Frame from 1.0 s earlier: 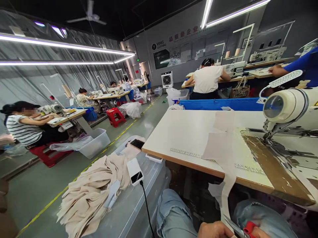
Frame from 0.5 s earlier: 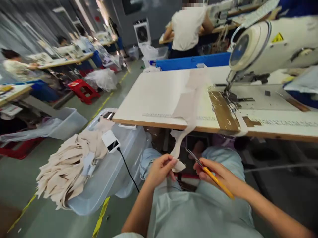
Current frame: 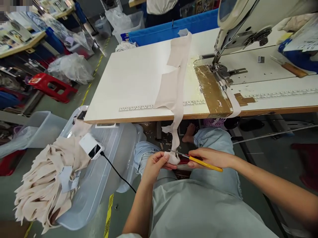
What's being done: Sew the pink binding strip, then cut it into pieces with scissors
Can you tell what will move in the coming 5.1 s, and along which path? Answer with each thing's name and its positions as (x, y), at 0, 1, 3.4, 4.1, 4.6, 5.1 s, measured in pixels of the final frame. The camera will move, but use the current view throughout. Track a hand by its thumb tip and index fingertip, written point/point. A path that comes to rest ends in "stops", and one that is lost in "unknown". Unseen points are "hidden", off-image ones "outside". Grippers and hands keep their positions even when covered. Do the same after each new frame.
scissors with red and yellow handles: (196, 161) (188, 160) (236, 189) (178, 155) (187, 159) (189, 161)
long pink fabric binding strip: (175, 89) (174, 93) (154, 104) (159, 102) (163, 104) (167, 103)
left hand: (170, 154)/(171, 158) (166, 153)/(168, 157) (156, 148)/(158, 148) (156, 147)/(160, 152) (165, 149)/(167, 154) (170, 151)/(171, 156)
right hand: (186, 165)/(199, 164) (181, 162)/(193, 160) (215, 179)/(225, 182) (168, 158)/(181, 159) (180, 160)/(191, 160) (184, 162)/(193, 161)

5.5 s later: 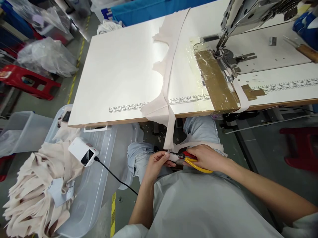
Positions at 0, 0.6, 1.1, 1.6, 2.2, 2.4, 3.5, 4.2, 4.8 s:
scissors with red and yellow handles: (189, 159) (202, 165) (204, 163) (212, 182) (198, 160) (196, 155) (191, 150) (183, 175) (181, 174)
long pink fabric binding strip: (164, 99) (165, 85) (155, 92) (153, 100) (153, 98) (154, 98) (154, 97) (154, 98) (154, 99)
left hand: (170, 154)/(171, 159) (161, 128)/(161, 133) (162, 152)/(163, 145) (171, 159)/(170, 157) (170, 156)/(171, 158) (170, 151)/(170, 154) (175, 153)/(175, 153) (167, 148)/(167, 147) (163, 149)/(163, 147)
right hand: (183, 162)/(193, 161) (192, 163)/(205, 165) (194, 162)/(207, 164) (198, 177)/(213, 180) (186, 167)/(199, 161) (186, 161)/(198, 157) (180, 155)/(189, 152) (187, 164)/(183, 169) (184, 167)/(182, 172)

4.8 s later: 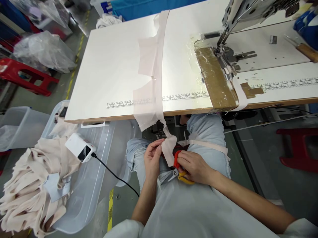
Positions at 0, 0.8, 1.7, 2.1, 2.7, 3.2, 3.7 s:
scissors with red and yellow handles: (178, 171) (179, 169) (180, 178) (186, 164) (188, 158) (189, 158) (191, 158)
right hand: (182, 164)/(179, 169) (183, 162)/(180, 167) (181, 166)/(178, 171) (188, 161)/(187, 162) (191, 153)/(192, 154) (190, 155)/(193, 154) (191, 156)/(197, 158)

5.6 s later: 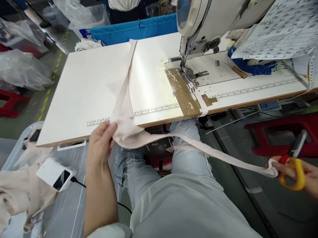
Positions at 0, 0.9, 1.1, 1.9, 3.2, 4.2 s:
scissors with red and yellow handles: (293, 164) (171, 159) (170, 159) (167, 160) (180, 160) (175, 162)
long pink fabric binding strip: (125, 119) (130, 111) (131, 111) (131, 110) (140, 104) (140, 105)
left hand: (119, 122)/(120, 125) (147, 161)/(150, 164) (146, 161)/(149, 164) (148, 162)/(150, 167) (154, 159)/(155, 164) (153, 161)/(155, 166)
right hand: (267, 165)/(263, 166) (165, 166)/(175, 159) (164, 165)/(173, 158) (163, 166)/(173, 160) (171, 165)/(180, 163) (169, 169)/(179, 162)

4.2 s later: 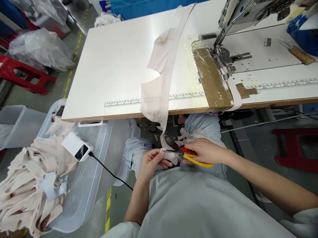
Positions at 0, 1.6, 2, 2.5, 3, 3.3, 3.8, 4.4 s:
scissors with red and yellow handles: (189, 156) (278, 166) (198, 157) (186, 154) (183, 153) (185, 152) (206, 153) (205, 154)
long pink fabric binding strip: (159, 89) (149, 90) (158, 93) (159, 94) (159, 92) (162, 81) (162, 87) (131, 75)
left hand: (167, 151)/(167, 156) (157, 138)/(156, 141) (166, 149)/(165, 153) (164, 150)/(165, 153) (165, 149)/(165, 154) (159, 144)/(158, 141) (151, 133)/(151, 135) (167, 148)/(167, 152)
right hand: (181, 161)/(193, 156) (254, 160)/(262, 161) (187, 162)/(198, 160) (180, 156)/(191, 153) (176, 158)/(188, 153) (179, 157)/(193, 153) (195, 154)/(207, 155) (192, 154)/(204, 155)

